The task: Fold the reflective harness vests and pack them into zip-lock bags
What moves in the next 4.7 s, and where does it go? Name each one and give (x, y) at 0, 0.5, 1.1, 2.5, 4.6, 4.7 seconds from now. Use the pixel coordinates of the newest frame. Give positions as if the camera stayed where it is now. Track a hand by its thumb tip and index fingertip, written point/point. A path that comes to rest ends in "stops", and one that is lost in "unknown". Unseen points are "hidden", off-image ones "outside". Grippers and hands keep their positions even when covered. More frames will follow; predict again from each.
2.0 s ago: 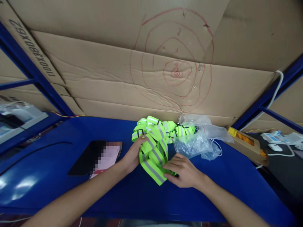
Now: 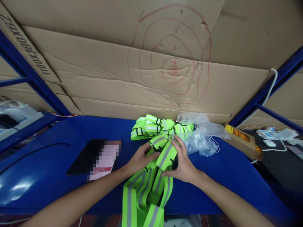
neon green reflective harness vest: (154, 177) (155, 174) (152, 179) (152, 174) (168, 159) (168, 161)
left hand: (161, 153)/(161, 144) (163, 158)/(156, 135) (160, 154)/(159, 147) (153, 147)/(157, 141) (103, 107)/(113, 107) (123, 119)/(128, 115)
right hand: (163, 174)/(171, 142) (175, 149)/(171, 152) (169, 157)/(168, 145) (183, 142)/(179, 135) (258, 125)/(236, 119) unknown

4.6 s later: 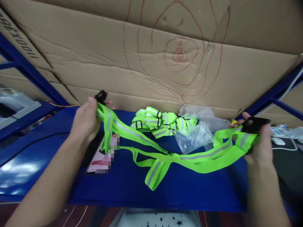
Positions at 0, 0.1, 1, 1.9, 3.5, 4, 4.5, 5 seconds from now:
neon green reflective harness vest: (168, 156) (168, 157) (169, 153) (156, 151) (172, 157) (168, 152) (165, 145) (169, 148)
left hand: (95, 97)/(109, 97) (119, 111)/(126, 107) (104, 107)/(91, 92) (101, 105)/(79, 89) (63, 96)/(63, 96) (63, 92)/(61, 84) (84, 95)/(79, 87) (145, 119)/(158, 102)

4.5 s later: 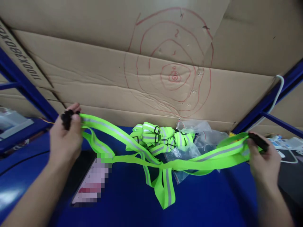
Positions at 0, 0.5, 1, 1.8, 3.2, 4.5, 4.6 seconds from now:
neon green reflective harness vest: (163, 165) (167, 169) (166, 170) (168, 154) (161, 164) (163, 166) (163, 166)
left hand: (81, 115)/(78, 107) (142, 137)/(155, 120) (152, 139)/(161, 125) (171, 132)/(169, 115) (165, 117)/(164, 112) (174, 134)/(172, 120) (174, 134)/(173, 120)
right hand: (250, 141)/(249, 132) (206, 142)/(196, 124) (187, 146)/(174, 129) (172, 124)/(176, 101) (173, 125)/(175, 120) (169, 128)/(170, 125) (169, 127)/(170, 124)

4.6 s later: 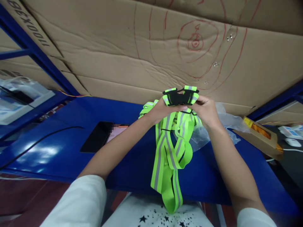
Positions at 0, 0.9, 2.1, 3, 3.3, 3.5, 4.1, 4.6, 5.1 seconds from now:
neon green reflective harness vest: (174, 139) (177, 141) (183, 140) (190, 127) (188, 128) (191, 129) (188, 126) (187, 120) (185, 120)
left hand: (189, 109)/(188, 96) (198, 117)/(200, 93) (199, 119)/(197, 114) (186, 90)/(200, 101) (193, 109)/(195, 105) (197, 121)/(193, 97) (193, 122)/(195, 96) (185, 103)/(197, 109) (187, 118)/(191, 99)
right hand: (183, 103)/(184, 101) (192, 110)/(191, 102) (196, 116)/(191, 95) (195, 106)/(187, 100) (192, 119)/(187, 102) (196, 113)/(192, 95) (188, 116)/(183, 105) (191, 108)/(185, 95) (191, 114)/(186, 90)

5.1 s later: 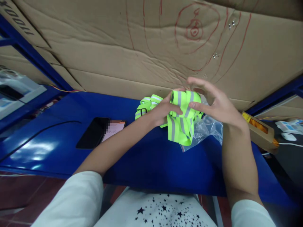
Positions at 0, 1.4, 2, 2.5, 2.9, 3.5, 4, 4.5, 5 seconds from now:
neon green reflective harness vest: (183, 115) (176, 150) (172, 145) (171, 150) (175, 148) (176, 149) (178, 150) (177, 144) (167, 140)
left hand: (184, 114)/(189, 93) (180, 159)/(185, 154) (173, 145)/(173, 129) (166, 155)/(172, 130) (173, 148)/(180, 139) (173, 136)/(184, 142) (167, 134)/(190, 153) (170, 129)/(185, 142) (172, 141)/(173, 125)
right hand: (189, 109)/(184, 83) (177, 139)/(178, 132) (175, 152)/(168, 138) (172, 153)/(166, 136) (175, 145)/(172, 133) (173, 156)/(171, 129) (176, 147)/(175, 131) (176, 146)/(174, 130) (167, 155)/(159, 143)

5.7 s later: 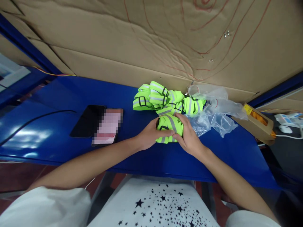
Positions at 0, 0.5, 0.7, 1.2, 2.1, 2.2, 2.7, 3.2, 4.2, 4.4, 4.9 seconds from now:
neon green reflective harness vest: (169, 128) (166, 121) (166, 121) (166, 119) (162, 115) (162, 115) (165, 117) (170, 125) (171, 136) (170, 139) (174, 137)
clear zip-lock bag: (208, 93) (205, 92) (202, 91) (193, 103) (180, 104) (182, 107) (186, 117) (179, 124) (174, 137) (174, 141) (176, 139)
clear zip-lock bag: (199, 124) (199, 124) (199, 124) (199, 124) (199, 124) (199, 124) (199, 124) (196, 153) (192, 168) (192, 171) (192, 172)
left hand: (176, 133)/(174, 118) (173, 121)/(173, 117) (171, 119)/(170, 112) (172, 117)/(170, 108) (167, 112)/(165, 104) (166, 111)/(163, 103) (170, 120)/(162, 109) (176, 132)/(171, 116) (170, 121)/(168, 125) (171, 125)/(169, 130) (170, 131)/(176, 125)
right hand: (171, 135)/(175, 113) (194, 93)/(199, 83) (197, 95)/(196, 92) (186, 122)/(184, 120) (178, 124)/(179, 129) (175, 127)/(176, 131) (166, 133)/(168, 136) (173, 137)/(175, 113) (164, 143)/(170, 116) (161, 146)/(168, 118) (169, 138)/(171, 116)

